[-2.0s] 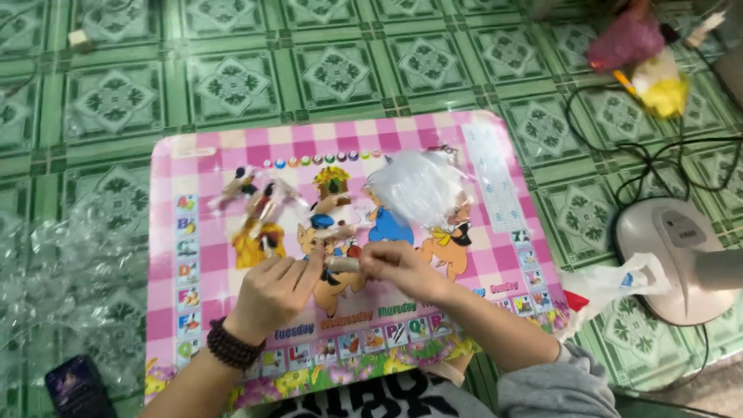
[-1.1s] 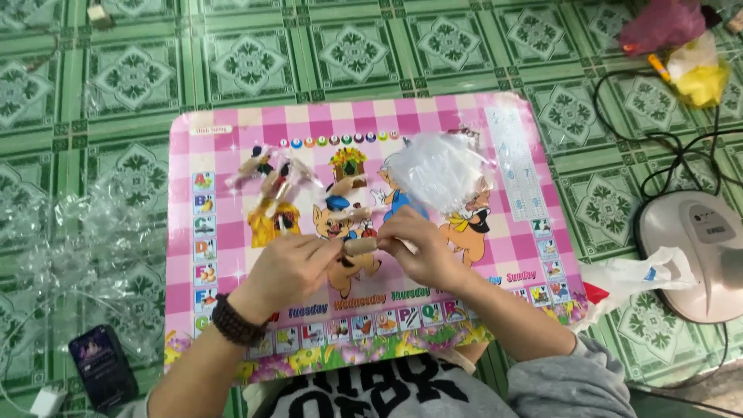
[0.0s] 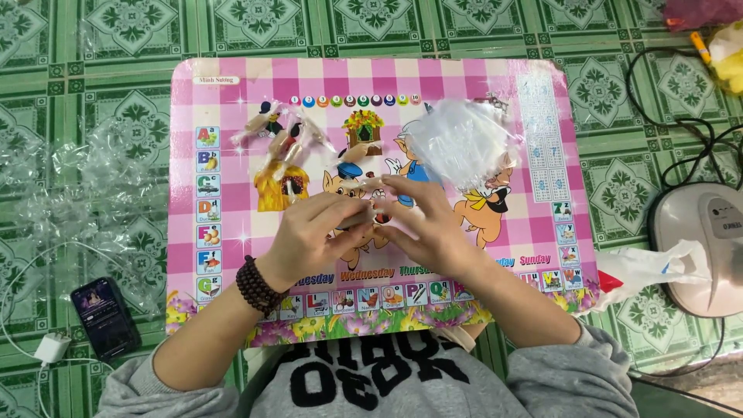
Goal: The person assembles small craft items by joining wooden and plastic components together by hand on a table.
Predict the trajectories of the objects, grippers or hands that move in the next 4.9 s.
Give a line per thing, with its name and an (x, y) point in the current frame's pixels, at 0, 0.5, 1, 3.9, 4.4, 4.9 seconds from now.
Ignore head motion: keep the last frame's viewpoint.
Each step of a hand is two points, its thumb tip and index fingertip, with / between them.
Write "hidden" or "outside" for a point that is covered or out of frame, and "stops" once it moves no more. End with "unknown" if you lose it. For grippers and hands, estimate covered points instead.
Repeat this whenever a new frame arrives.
plastic-wrapped wooden piece: (361, 217) (378, 211) (377, 213) (347, 189) (351, 187) (351, 193)
left hand: (368, 221)/(368, 205) (339, 200)/(355, 238) (343, 210)/(349, 214) (316, 184)/(320, 219) stops
right hand: (376, 221)/(372, 201) (416, 193)/(400, 204) (402, 210)/(394, 222) unknown

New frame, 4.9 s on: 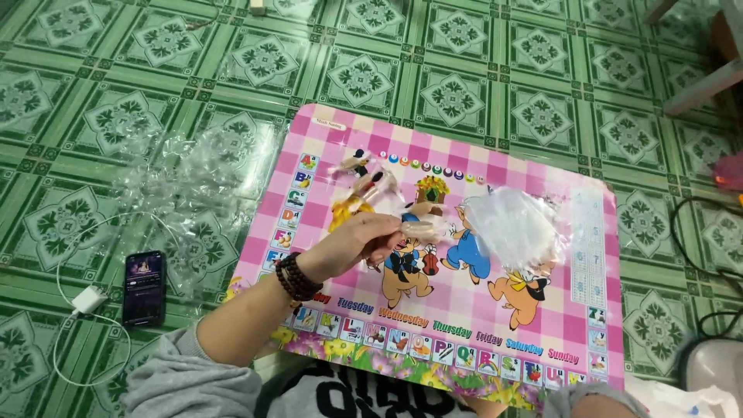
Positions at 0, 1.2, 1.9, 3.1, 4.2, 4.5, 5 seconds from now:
plastic-wrapped wooden piece: (419, 230) (429, 249) (426, 254) (431, 256) (422, 264) stops
left hand: (395, 217)/(392, 245) (411, 239)/(407, 259) (411, 232)/(407, 265) (415, 261)/(415, 271) (410, 260)/(402, 263) (413, 267)/(402, 265) (428, 275)/(444, 241)

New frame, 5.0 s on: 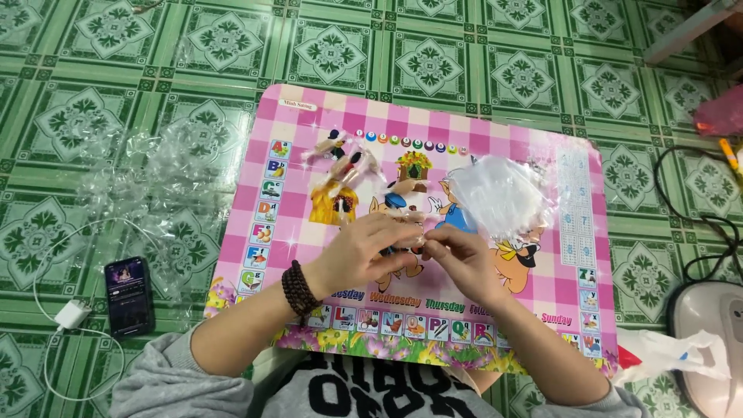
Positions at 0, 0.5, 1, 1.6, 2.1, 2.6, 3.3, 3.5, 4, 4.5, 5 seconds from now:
plastic-wrapped wooden piece: (410, 242) (407, 239) (408, 249) (421, 245) (424, 247) (419, 252) (424, 238) (422, 244) (419, 250) (414, 272) (416, 252)
left hand: (413, 257)/(426, 221) (411, 243)/(413, 235) (414, 260)/(416, 250) (397, 225)/(397, 265) (405, 245)/(404, 263) (400, 245)/(398, 247) (395, 225)/(400, 252) (393, 230)/(399, 259) (399, 239)/(397, 259) (402, 259)/(401, 287) (398, 238)/(395, 255)
right hand: (427, 242)/(421, 242) (418, 244)/(420, 223) (428, 249)/(418, 254) (448, 236)/(435, 249) (446, 241)/(435, 251) (437, 248)/(435, 270) (442, 239)/(432, 245) (439, 241)/(434, 243) (440, 242)/(434, 247) (436, 261)/(437, 264) (445, 255)/(431, 248)

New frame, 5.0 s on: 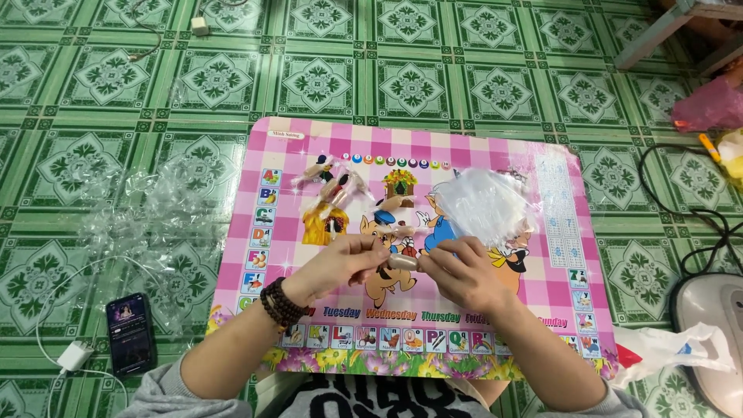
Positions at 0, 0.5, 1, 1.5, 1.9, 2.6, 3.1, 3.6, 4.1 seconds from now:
plastic-wrapped wooden piece: (403, 262) (406, 264) (401, 262) (408, 246) (407, 254) (404, 258) (394, 263) (402, 268) (396, 258)
left hand: (384, 250)/(383, 268) (387, 262)/(384, 262) (376, 252)/(380, 276) (389, 262)/(381, 244) (369, 257)/(377, 233) (379, 256)/(387, 282) (371, 255)/(379, 256) (385, 265)/(398, 259) (381, 250)/(384, 249)
right hand: (430, 263)/(417, 257) (423, 260)/(415, 275) (425, 256)/(419, 260) (429, 248)/(423, 256) (420, 244)/(413, 226) (427, 240)/(419, 244) (411, 265)/(407, 264) (422, 266)/(417, 287) (410, 271)/(406, 255)

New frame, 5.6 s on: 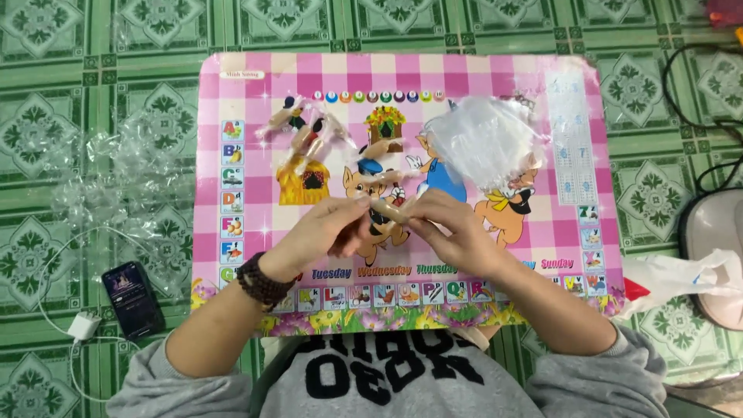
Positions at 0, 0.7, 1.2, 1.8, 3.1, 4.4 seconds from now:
plastic-wrapped wooden piece: (389, 211) (382, 221) (391, 229) (385, 215) (392, 225) (399, 211)
left hand: (358, 196)/(365, 242) (359, 209)/(354, 239) (367, 228)/(366, 241) (361, 222)/(369, 222) (370, 231)/(378, 230) (348, 193)/(377, 243)
right hand: (409, 220)/(399, 226) (408, 215)/(397, 209) (409, 227)/(413, 240) (401, 223)/(405, 184) (409, 223)/(403, 218) (427, 206)/(415, 203)

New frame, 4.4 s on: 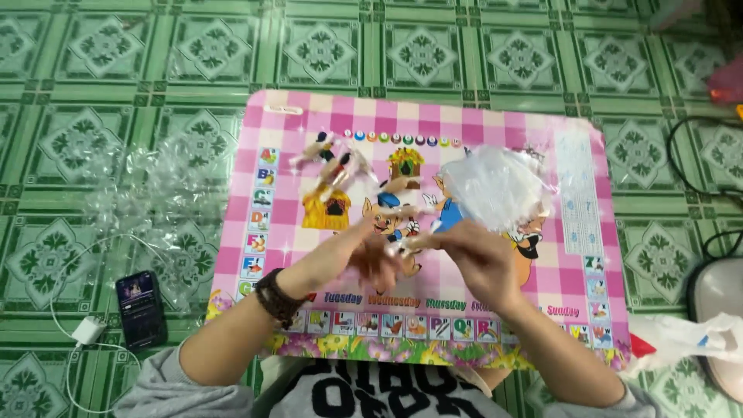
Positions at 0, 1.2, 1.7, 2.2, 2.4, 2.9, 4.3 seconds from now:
plastic-wrapped wooden piece: (418, 243) (416, 259) (413, 243) (419, 241) (420, 237) (413, 252) (425, 232)
left hand: (374, 222)/(395, 271) (396, 264)/(397, 271) (394, 243)/(390, 246) (397, 244)/(406, 238) (394, 244)/(404, 246) (389, 254)/(385, 262) (397, 232)/(407, 223)
right hand: (444, 241)/(433, 236) (440, 261)/(429, 254) (434, 240)/(427, 233) (452, 238)/(442, 227) (452, 246)/(445, 231) (433, 252)/(427, 245) (446, 231)/(434, 244)

